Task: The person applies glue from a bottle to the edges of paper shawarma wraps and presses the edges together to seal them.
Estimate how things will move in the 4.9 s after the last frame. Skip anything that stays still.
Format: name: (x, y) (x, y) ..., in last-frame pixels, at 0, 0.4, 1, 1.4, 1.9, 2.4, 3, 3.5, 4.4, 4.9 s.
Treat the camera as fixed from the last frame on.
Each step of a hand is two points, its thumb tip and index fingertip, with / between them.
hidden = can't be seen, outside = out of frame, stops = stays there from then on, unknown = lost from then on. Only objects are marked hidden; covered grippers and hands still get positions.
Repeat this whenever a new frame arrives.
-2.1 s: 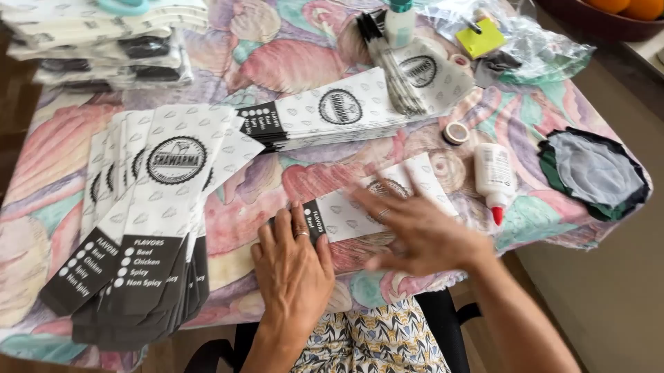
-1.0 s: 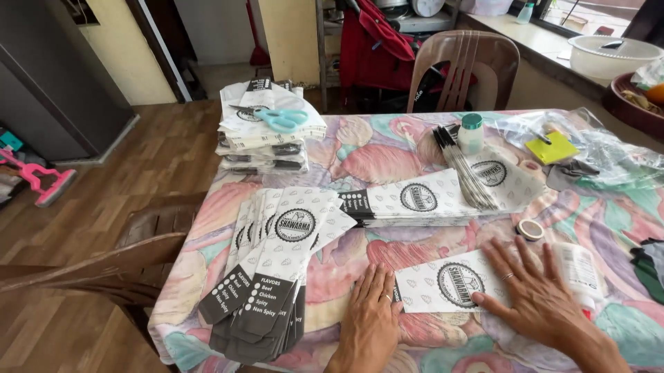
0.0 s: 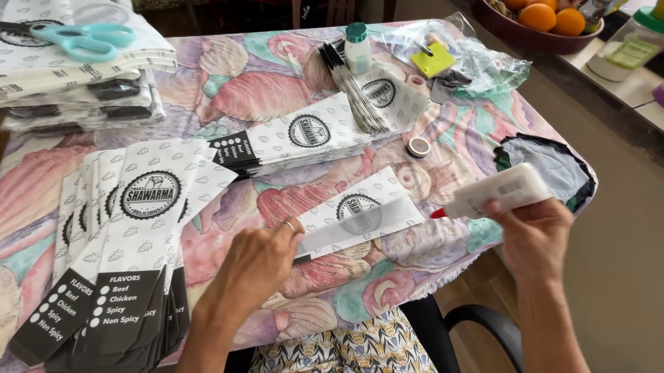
white glue bottle with red tip: (496, 194) (471, 201) (351, 237) (336, 240) (451, 230) (470, 192) (470, 192) (470, 193) (461, 199) (367, 234)
printed paper shawarma wrap: (342, 221) (341, 221) (335, 217) (330, 215) (336, 223) (237, 216) (142, 236) stops
printed paper shawarma wrap: (286, 136) (286, 136) (286, 136) (286, 136) (286, 136) (286, 136) (305, 222) (325, 228) (324, 223) (313, 223)
left hand: (296, 242)/(296, 233) (292, 235)/(293, 230) (292, 222)/(289, 228) (301, 240)/(296, 245) (308, 291)/(308, 259) (185, 270)/(160, 262) (216, 261)/(211, 250) (305, 270)/(305, 262) (291, 236)/(285, 236) (287, 233)/(287, 236)
right hand: (490, 207)/(500, 197) (465, 213)/(477, 217) (348, 252)/(359, 227) (346, 250)/(348, 224) (466, 228)/(455, 216) (398, 152)/(389, 133) (387, 229)/(355, 215) (470, 215)/(483, 182) (455, 215)/(464, 198) (352, 253)/(366, 229)

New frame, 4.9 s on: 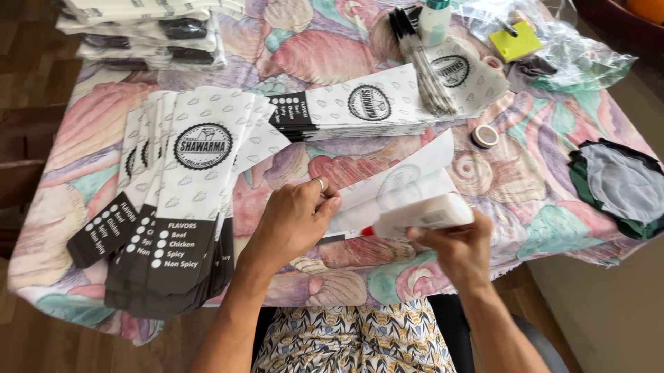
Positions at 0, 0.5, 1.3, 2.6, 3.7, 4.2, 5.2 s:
white glue bottle with red tip: (420, 217) (464, 184) (527, 185) (527, 185) (527, 185) (527, 182) (527, 176)
printed paper shawarma wrap: (376, 194) (372, 199) (353, 196) (356, 192) (355, 192) (358, 191) (371, 207)
left hand: (335, 201)/(334, 204) (337, 230)/(338, 218) (307, 233)/(326, 222) (322, 247)/(323, 222) (329, 196)/(274, 170) (342, 211)/(288, 160) (185, 195)/(196, 160)
right hand: (398, 233)/(417, 212) (471, 190)/(499, 166) (439, 226)/(429, 213) (429, 244)/(414, 216) (387, 218)/(383, 159) (443, 204)/(454, 142) (513, 176)/(516, 163)

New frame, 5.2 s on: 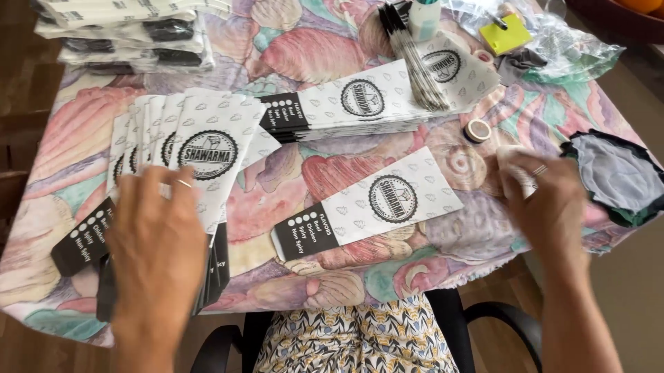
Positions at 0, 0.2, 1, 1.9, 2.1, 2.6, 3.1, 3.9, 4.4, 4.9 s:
white glue bottle with red tip: (519, 171) (518, 182) (522, 199) (444, 210) (383, 220) (515, 176) (526, 185) (526, 185) (526, 185) (521, 191)
printed paper shawarma wrap: (365, 207) (369, 208) (374, 205) (372, 196) (372, 186) (375, 204) (372, 205) (370, 224) (188, 185) (187, 188)
printed paper shawarma wrap: (338, 103) (338, 103) (338, 103) (338, 103) (338, 103) (338, 103) (338, 103) (338, 103) (372, 179) (384, 212)
left hand: (174, 204)/(184, 167) (335, 257)/(329, 227) (326, 227)/(324, 212) (316, 198)/(314, 201) (317, 195)/(316, 201) (339, 250)/(344, 220) (340, 266)/(345, 231) (352, 264)/(367, 230) (148, 213)/(126, 200) (347, 256)/(347, 238)
right hand: (506, 171)/(507, 158) (518, 176)/(540, 162) (520, 217)/(536, 208) (440, 225)/(466, 202) (377, 233)/(400, 207) (523, 172)/(532, 161) (367, 282)/(370, 215) (415, 146)/(412, 129) (419, 196)/(400, 185) (514, 198)/(535, 206)

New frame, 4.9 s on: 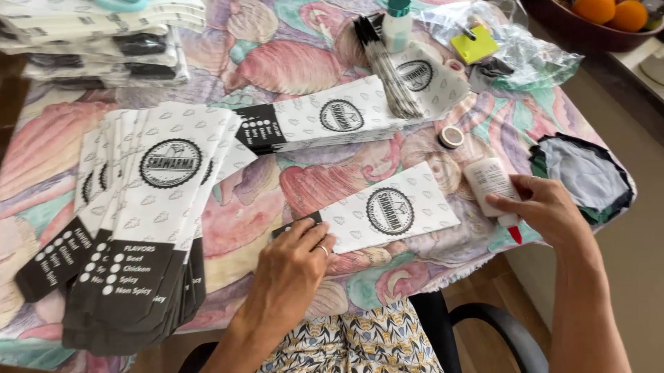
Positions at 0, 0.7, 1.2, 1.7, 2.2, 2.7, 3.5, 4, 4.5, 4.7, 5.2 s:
white glue bottle with red tip: (494, 193) (455, 206) (497, 193) (388, 214) (470, 174) (493, 174) stops
printed paper shawarma wrap: (364, 218) (355, 201) (358, 198) (357, 191) (353, 203) (356, 202) (352, 201) (351, 202) (353, 203) (350, 204) (266, 217)
printed paper shawarma wrap: (315, 120) (315, 120) (315, 120) (315, 120) (315, 120) (315, 120) (315, 120) (315, 120) (315, 120) (315, 120) (360, 159)
left hand: (329, 264)/(328, 245) (313, 224)/(316, 224) (302, 204)/(303, 211) (299, 205)/(296, 207) (312, 239)/(311, 216) (290, 250)/(294, 240) (316, 260)/(314, 232) (387, 205)/(365, 172) (326, 229)/(274, 197) (348, 235)/(316, 187) (226, 232)/(224, 219)
right hand: (489, 200)/(508, 206) (452, 221)/(478, 198) (495, 201)/(523, 189) (378, 228)/(403, 203) (484, 172)/(487, 152) (432, 220)/(422, 211) (410, 215)/(392, 182) (411, 214)/(397, 156) (413, 215)/(409, 145) (404, 169)/(417, 130) (392, 167)/(376, 164)

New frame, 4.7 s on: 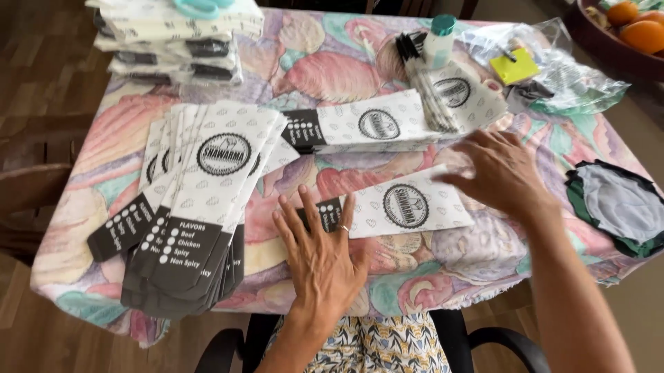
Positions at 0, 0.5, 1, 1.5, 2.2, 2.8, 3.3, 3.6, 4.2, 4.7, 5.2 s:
white glue bottle with red tip: (527, 193) (527, 193) (527, 200) (560, 213) (533, 218) (378, 217) (538, 197) (533, 188) stops
printed paper shawarma wrap: (381, 209) (301, 213) (217, 186) (217, 186) (217, 186) (217, 186) (217, 186) (217, 186) (217, 186) (217, 186) hidden
printed paper shawarma wrap: (354, 125) (393, 168) (388, 211) (387, 208) (392, 209) (404, 196) (388, 208) (389, 208) (387, 206) (381, 238) (206, 193)
printed paper shawarma wrap: hidden (357, 125) (357, 125) (357, 125) (357, 125) (357, 125) (357, 125) (357, 125) (357, 125) (357, 125) (377, 198)
left hand: (376, 238)/(351, 189) (266, 221)/(264, 210) (301, 230)/(311, 220) (350, 229)/(349, 219) (349, 199)/(342, 208) (347, 196)/(344, 205) (349, 242)/(360, 220) (354, 252)/(367, 229) (334, 270)/(292, 218) (371, 256)/(371, 227) (184, 194)/(173, 170)
right hand: (435, 181)/(451, 145) (424, 178)/(409, 173) (527, 202)/(553, 186) (567, 226)/(573, 209) (535, 228)/(561, 217) (377, 231)/(395, 210) (553, 186)/(558, 184) (524, 177)/(540, 186) (455, 260)/(467, 203) (431, 155)/(429, 141) (420, 223)/(406, 198)

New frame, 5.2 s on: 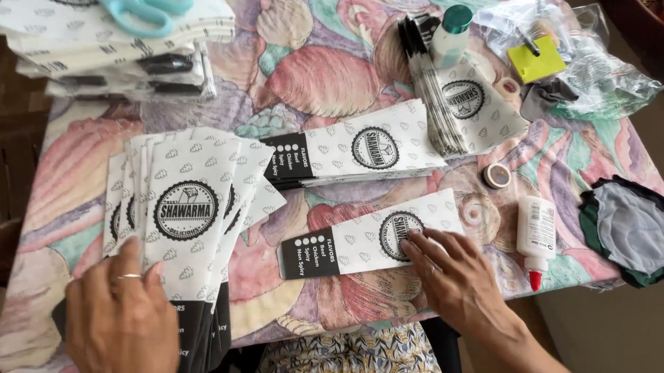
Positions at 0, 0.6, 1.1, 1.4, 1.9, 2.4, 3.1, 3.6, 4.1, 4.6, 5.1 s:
white glue bottle with red tip: (536, 234) (551, 246) (493, 251) (532, 247) (397, 264) (508, 240) (541, 231) (534, 232) (534, 232) (534, 232) (526, 218)
printed paper shawarma wrap: (371, 241) (373, 237) (378, 236) (380, 237) (384, 233) (382, 236) (379, 239) (383, 240) (376, 243) (355, 299) (201, 251)
left hand: (151, 262)/(134, 241) (335, 275)/(331, 278) (331, 255)/(332, 241) (333, 257)/(333, 245) (333, 241)/(331, 242) (333, 249)/(331, 236) (342, 286)/(352, 259) (342, 296)/(353, 266) (391, 323)/(339, 264) (302, 312)/(304, 312) (257, 266)/(269, 248)
right hand: (417, 267)/(403, 243) (560, 248)/(562, 230) (497, 270)/(512, 250) (532, 260)/(561, 245) (382, 280)/(408, 253) (512, 250)/(549, 238) (550, 216)/(573, 198) (398, 335)/(392, 265) (462, 281)/(464, 237) (406, 185)/(378, 154) (504, 246)/(506, 220)

